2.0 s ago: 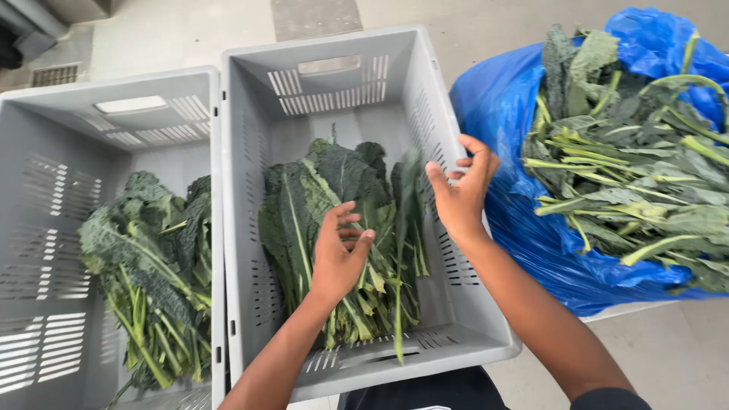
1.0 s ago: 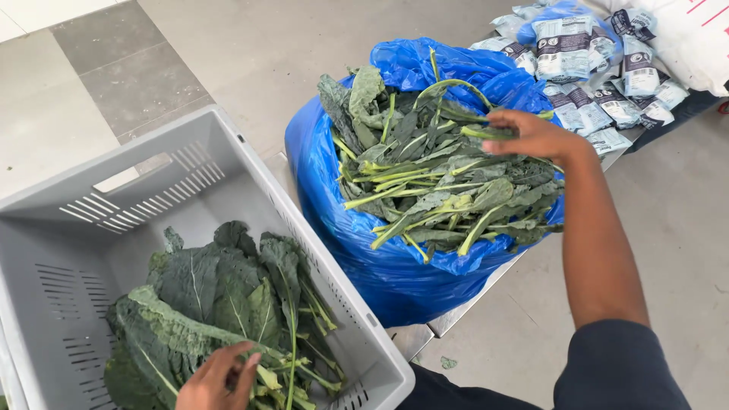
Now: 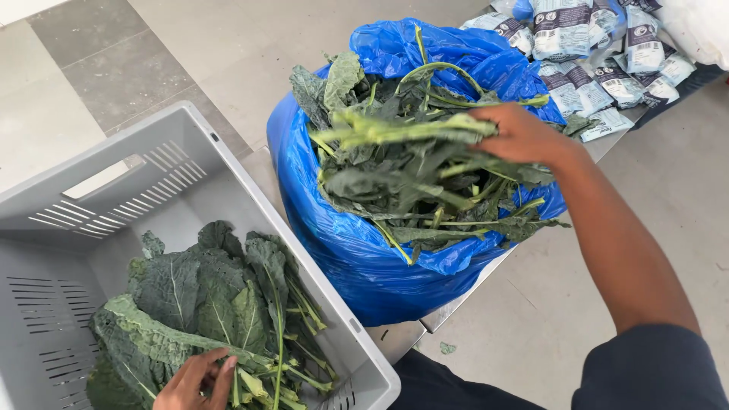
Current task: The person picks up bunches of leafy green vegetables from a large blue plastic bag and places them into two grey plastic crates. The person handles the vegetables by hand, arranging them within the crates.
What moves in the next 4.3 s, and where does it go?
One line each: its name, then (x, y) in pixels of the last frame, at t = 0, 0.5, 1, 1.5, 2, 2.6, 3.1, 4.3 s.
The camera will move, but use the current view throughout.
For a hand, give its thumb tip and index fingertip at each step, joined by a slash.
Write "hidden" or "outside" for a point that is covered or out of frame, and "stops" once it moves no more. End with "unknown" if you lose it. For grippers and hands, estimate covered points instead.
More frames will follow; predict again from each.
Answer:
bunch of kale leaves: (427, 154) (444, 120) (422, 133) (409, 135) (409, 135) (409, 135) (409, 135) hidden
kale leaf with small holes: hidden hidden (411, 110) (411, 110) (414, 162) (385, 274) (333, 348) (243, 361)
left hand: (232, 357)/(221, 354) (226, 360)/(217, 355) (399, 257)/(397, 233) (435, 169)/(430, 145) (437, 204)/(437, 192) (390, 271)/(365, 228) (330, 391)/(307, 340) outside/(153, 379)
right hand: (472, 152)/(455, 133) (461, 119)/(451, 116) (447, 138)/(441, 98) (499, 168)/(504, 155) (428, 210)/(433, 186) (409, 294)/(397, 266) (351, 352)/(344, 324) (206, 364)/(201, 330)

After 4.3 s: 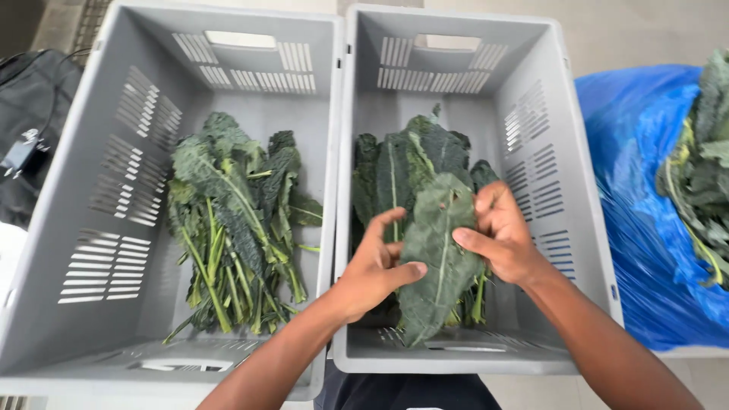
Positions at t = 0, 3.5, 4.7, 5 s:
left hand: (422, 267)/(407, 215) (468, 348)/(464, 335) (457, 345)/(454, 329) (466, 342)/(467, 327)
right hand: (461, 234)/(478, 207) outside outside outside

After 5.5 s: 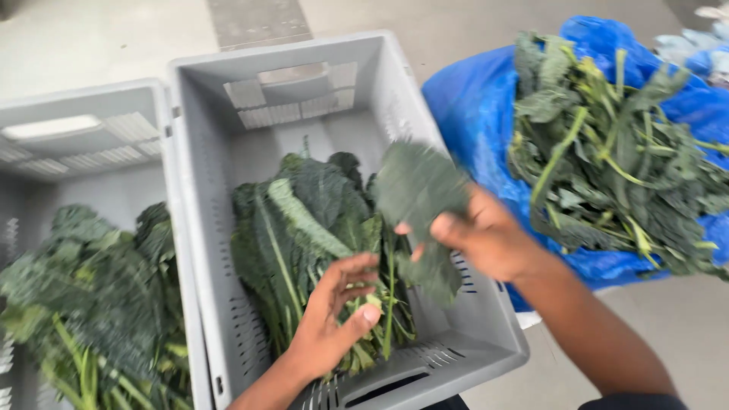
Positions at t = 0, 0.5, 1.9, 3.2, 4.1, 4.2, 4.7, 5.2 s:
broad oval kale leaf: (421, 211) (364, 235) (310, 197) hidden (391, 178) (390, 194) stops
thick kale stem piece: hidden hidden hidden (218, 275) (147, 322) stops
left hand: (374, 308)/(368, 261) (351, 265)/(345, 263) (301, 221)/(295, 218) (320, 208)/(331, 191) (383, 254)/(349, 209) (371, 245)/(336, 211) (376, 276)/(361, 251) (401, 330)/(397, 318)
right hand: (439, 223)/(416, 188) (375, 236)/(371, 217) (357, 266)/(362, 265) (165, 256)/(148, 211) (404, 189)/(395, 171) (405, 200)/(407, 177) (538, 153)/(549, 144) (619, 154)/(636, 145)

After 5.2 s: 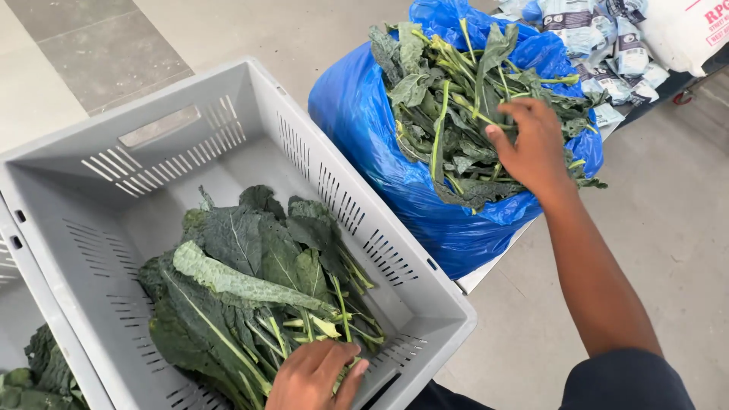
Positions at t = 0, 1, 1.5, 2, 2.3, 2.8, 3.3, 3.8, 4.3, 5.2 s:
long narrow kale leaf: (439, 148) (332, 238) (317, 268) (312, 281) (311, 275) (316, 256) (151, 279) outside hidden hidden
left hand: (359, 365)/(352, 354) (358, 345)/(314, 303) (314, 303)/(323, 288) (328, 317)/(309, 288) (329, 324)/(303, 282) (310, 329)/(313, 287) (332, 300)/(325, 284) (359, 272)/(361, 247) (356, 333)/(364, 307) unknown
right hand: (490, 128)/(500, 116) (323, 272)/(345, 242) (322, 245)/(330, 229) (313, 263)/(300, 223) (324, 278)/(294, 210) (343, 253)/(309, 219) (190, 287)/(181, 274) outside (272, 257)/(259, 245) (522, 101)/(525, 96)

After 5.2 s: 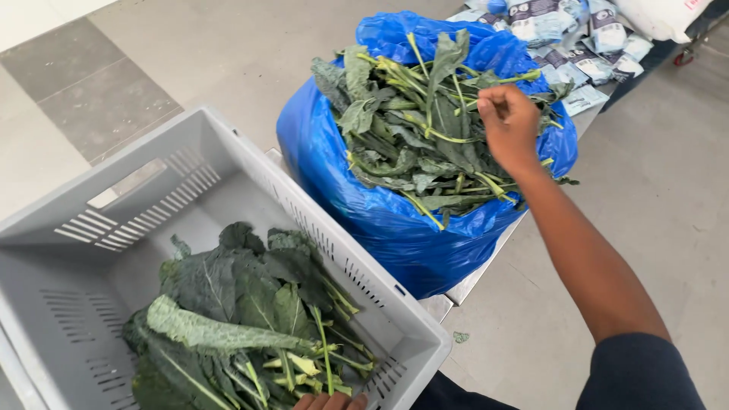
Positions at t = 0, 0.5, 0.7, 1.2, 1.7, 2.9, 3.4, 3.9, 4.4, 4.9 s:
kale leaf with thick pale stem: (444, 74) (447, 76) (448, 88) (405, 81) hidden hidden hidden hidden hidden hidden
small oval kale leaf: hidden hidden hidden hidden (439, 8) (232, 323) (217, 308) (219, 304) hidden hidden
kale leaf with long pale midrib: hidden hidden hidden hidden (414, 88) (414, 88) (414, 88) (414, 88) (414, 88) (438, 83)
right hand: (479, 102)/(481, 96) (437, 122)/(452, 115) (441, 102)/(450, 93) (426, 58)/(402, 48) (450, 9)/(452, 8) (250, 328)/(256, 320) (246, 332)/(243, 316) (242, 318)/(241, 305) (326, 203)/(331, 181) (460, 85)/(460, 69)

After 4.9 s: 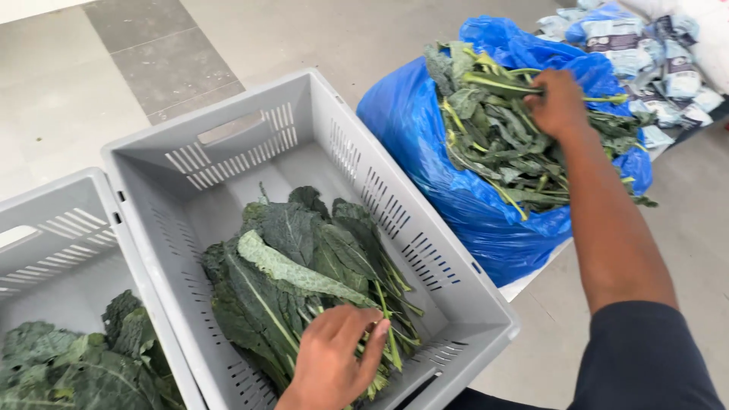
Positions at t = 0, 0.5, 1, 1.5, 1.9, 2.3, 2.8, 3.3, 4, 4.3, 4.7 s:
kale leaf with long pale midrib: (515, 88) (408, 249) (336, 254) (334, 245) (345, 236) (339, 239) stops
clump of crumpled kale leaves: hidden hidden hidden hidden hidden (473, 103) (473, 103) (480, 90) (484, 96) (492, 95) (455, 98)
left hand: (381, 322)/(373, 315) (331, 287)/(331, 264) (340, 273)/(339, 265) (320, 268)/(306, 236) (302, 267)/(274, 230) (304, 272)/(272, 247) (302, 287)/(275, 271) (362, 303)/(349, 301) (388, 350)/(381, 345) stops
right hand: (534, 94)/(539, 78) (420, 215)/(404, 215) (356, 264)/(344, 248) (351, 268)/(341, 247) (364, 239)/(362, 232) (416, 180)/(420, 169) (468, 136)/(489, 104) (482, 128)/(498, 87) (498, 98)/(503, 97) (512, 80)/(521, 81) (473, 110)/(472, 86)

